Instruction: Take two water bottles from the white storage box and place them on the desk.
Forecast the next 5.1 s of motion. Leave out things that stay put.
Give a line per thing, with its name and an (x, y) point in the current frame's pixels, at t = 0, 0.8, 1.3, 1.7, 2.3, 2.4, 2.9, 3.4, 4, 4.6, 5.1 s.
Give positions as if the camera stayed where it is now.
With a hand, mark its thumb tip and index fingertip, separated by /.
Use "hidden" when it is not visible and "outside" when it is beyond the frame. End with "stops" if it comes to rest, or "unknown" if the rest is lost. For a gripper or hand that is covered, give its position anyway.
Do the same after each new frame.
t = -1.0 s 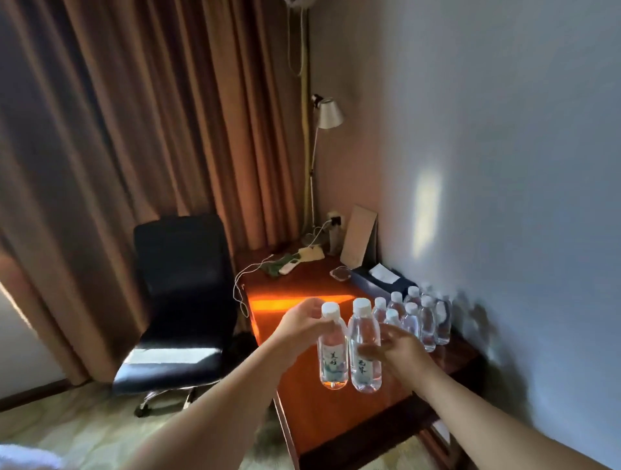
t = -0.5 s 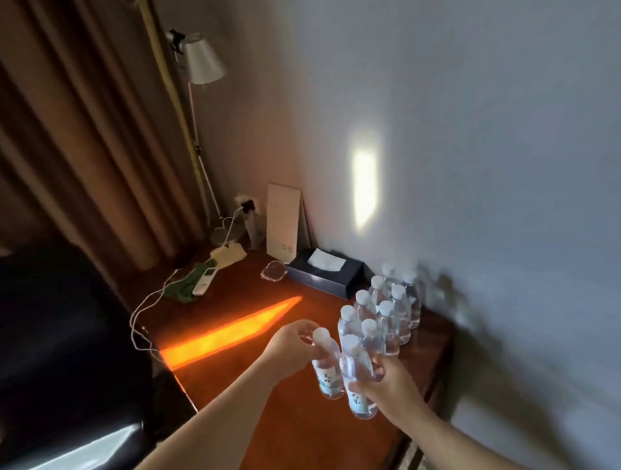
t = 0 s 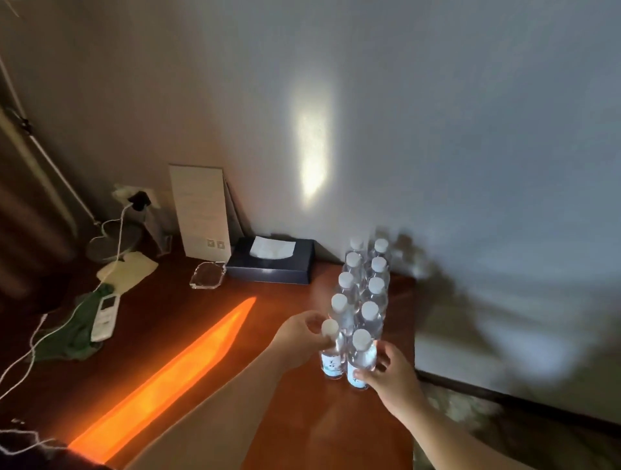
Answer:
left hand: (336, 345)/(332, 326) (337, 294)/(327, 302) (519, 250)/(522, 278) outside unknown
right hand: (353, 375)/(366, 347) (366, 366)/(381, 338) (590, 343)/(585, 326) outside unknown

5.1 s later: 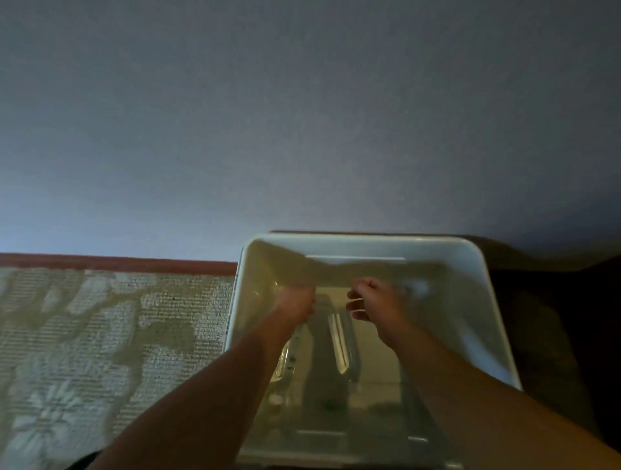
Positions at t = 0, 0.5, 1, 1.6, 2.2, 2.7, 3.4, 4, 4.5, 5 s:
clear water bottle with white cap: (282, 366) (303, 361) (310, 349) hidden hidden hidden hidden hidden hidden hidden
clear water bottle with white cap: (343, 346) (345, 345) (362, 307) (217, 105) hidden hidden hidden hidden hidden hidden
left hand: (309, 289)/(313, 293) (301, 354)/(311, 315) (327, 354)/(310, 323) outside/(104, 164) unknown
right hand: (353, 284)/(350, 288) (351, 345)/(328, 329) (353, 325)/(355, 307) (179, 79)/(168, 104) unknown

